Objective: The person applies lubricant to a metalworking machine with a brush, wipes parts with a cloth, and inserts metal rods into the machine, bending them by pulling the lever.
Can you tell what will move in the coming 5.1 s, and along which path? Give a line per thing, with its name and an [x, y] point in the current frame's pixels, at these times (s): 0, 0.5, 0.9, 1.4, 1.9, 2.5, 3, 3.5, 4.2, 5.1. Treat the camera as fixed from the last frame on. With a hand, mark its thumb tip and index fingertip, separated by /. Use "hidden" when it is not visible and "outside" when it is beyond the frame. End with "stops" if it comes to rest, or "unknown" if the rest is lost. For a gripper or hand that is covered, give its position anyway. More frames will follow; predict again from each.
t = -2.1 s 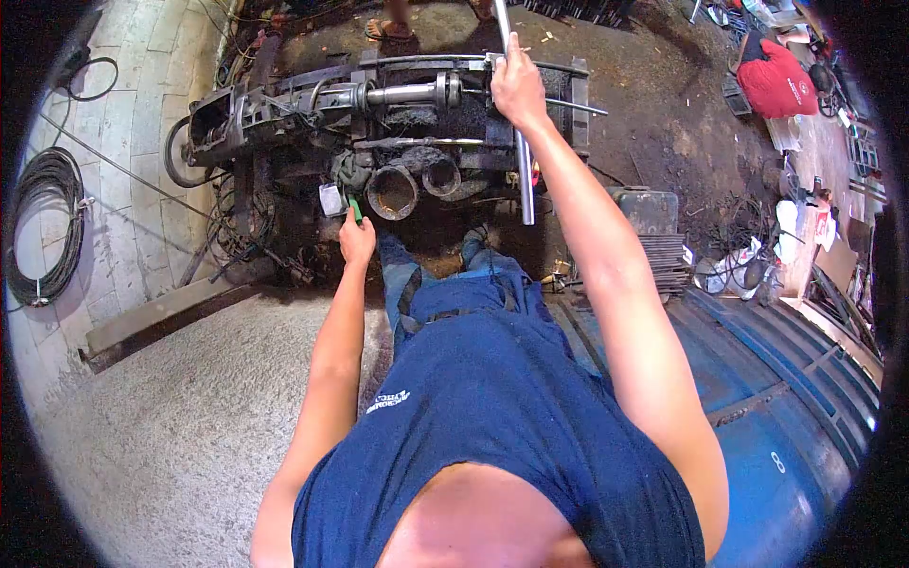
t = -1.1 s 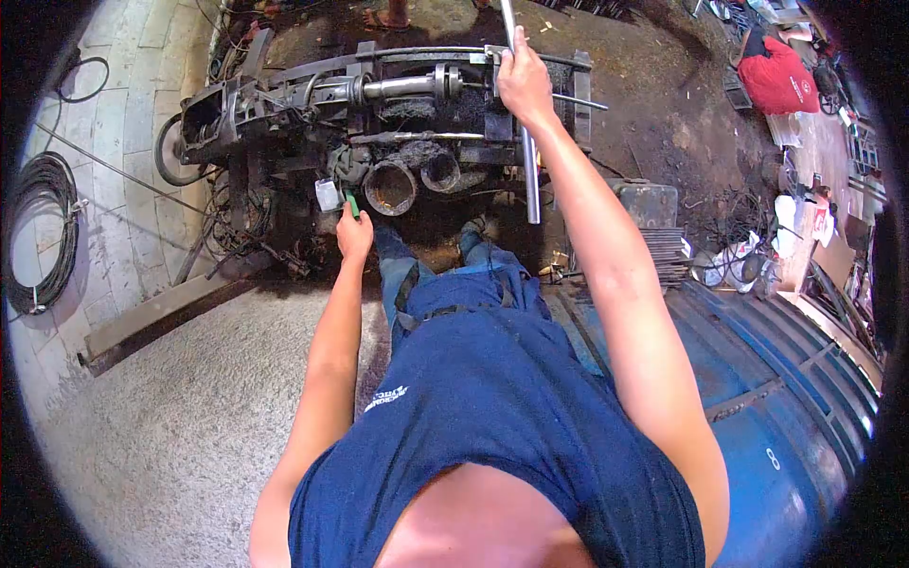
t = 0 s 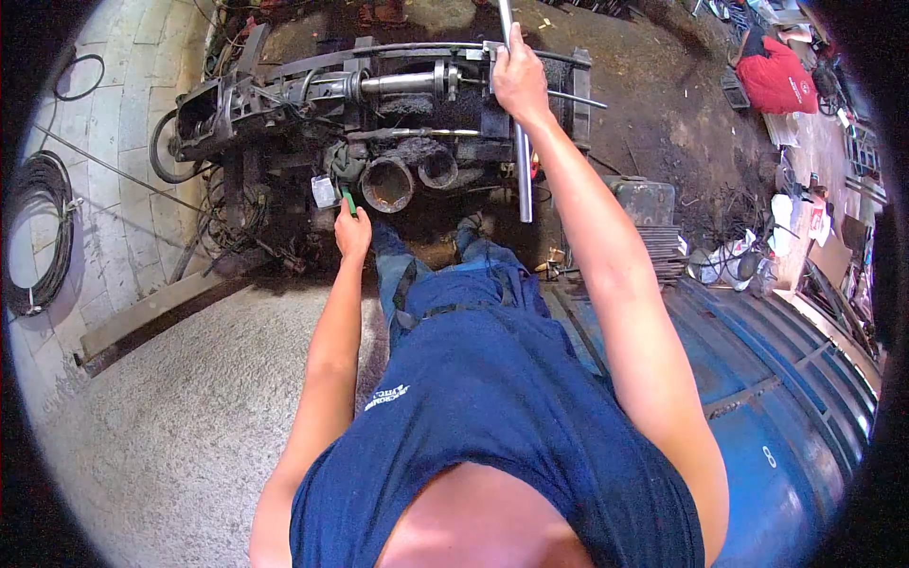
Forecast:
thin metal rod: hidden hidden hidden hidden hidden hidden [559, 133] [554, 228] [181, 163] [179, 159]
left hand: [359, 209]/[344, 200] [358, 206]/[345, 198] [356, 204]/[345, 198] [356, 206]/[344, 199] [359, 209]/[346, 202] [380, 221]/[368, 228] [366, 232]/[359, 221] [324, 165]/[317, 148] [149, 139]/[141, 143] [158, 128]/[168, 137]

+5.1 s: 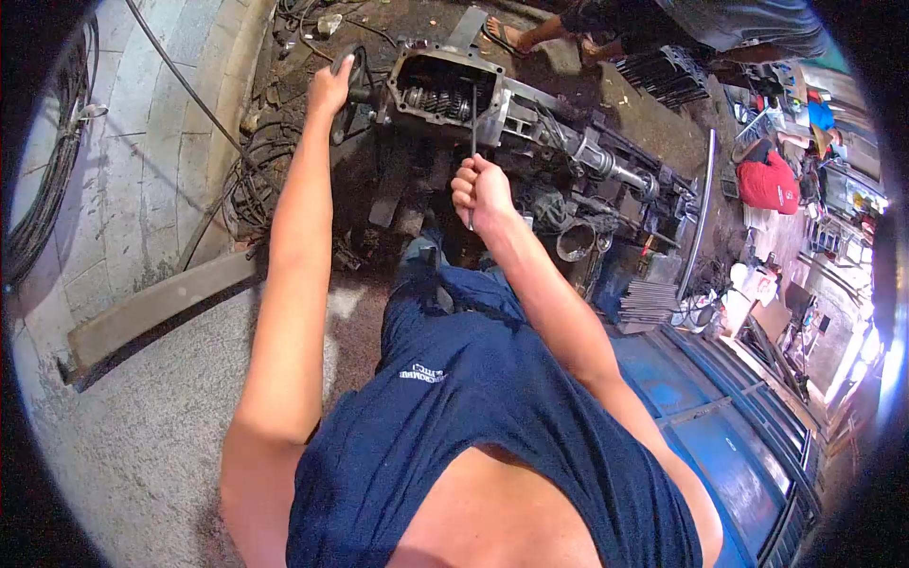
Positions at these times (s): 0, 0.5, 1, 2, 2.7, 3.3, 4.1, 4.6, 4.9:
long silver lever bar: [702, 224] [702, 224] [702, 224] [702, 224] [702, 224] [702, 224] [716, 240] [711, 234] [719, 245]
green handle: [534, 245] [534, 245] [534, 245] [534, 245] [534, 245] [539, 251] [557, 243] stops
thin metal rod: [473, 149] [536, 117] [529, 105] [533, 137] [642, 299] [662, 228] hidden hidden hidden
left hand: [353, 57]/[339, 74] [359, 46]/[337, 58] [357, 43]/[336, 54] [348, 65]/[334, 77] [457, 219]/[452, 219] [542, 246]/[535, 244] [552, 241]/[558, 249] [557, 246]/[554, 246] [561, 247]/[559, 249]
right hand: [475, 154]/[473, 164] [578, 125]/[593, 129] [558, 108]/[573, 110] [549, 145]/[561, 159] [635, 328]/[626, 337] [656, 252]/[656, 252] [709, 218]/[718, 208] [703, 197]/[708, 194] [704, 196]/[707, 194]

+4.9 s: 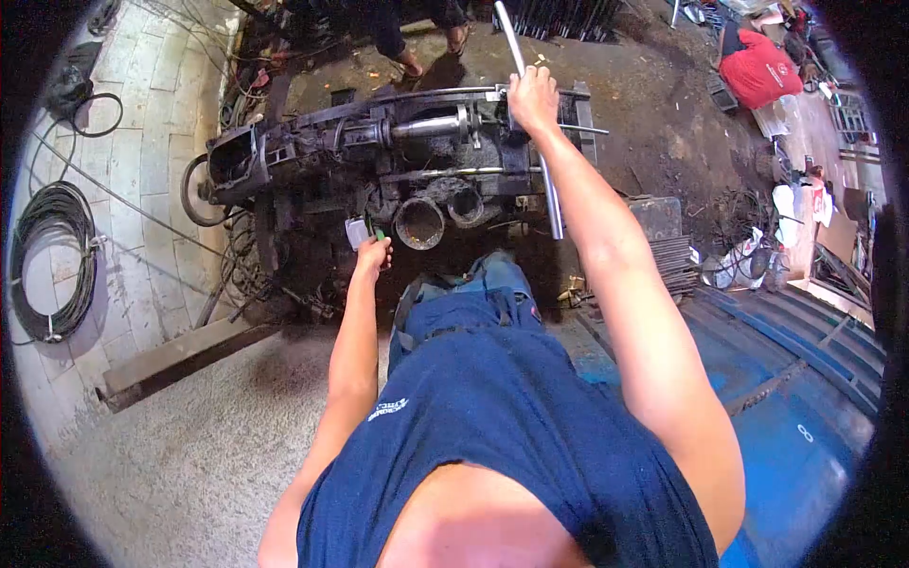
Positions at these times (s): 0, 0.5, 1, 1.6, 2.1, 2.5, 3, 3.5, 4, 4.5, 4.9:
right hand: [514, 76]/[528, 73] [514, 77]/[527, 75] [517, 78]/[530, 77] [515, 76]/[528, 74] [526, 101]/[541, 93] [536, 121]/[549, 121] [534, 118]/[546, 108] [533, 101]/[548, 104] stops

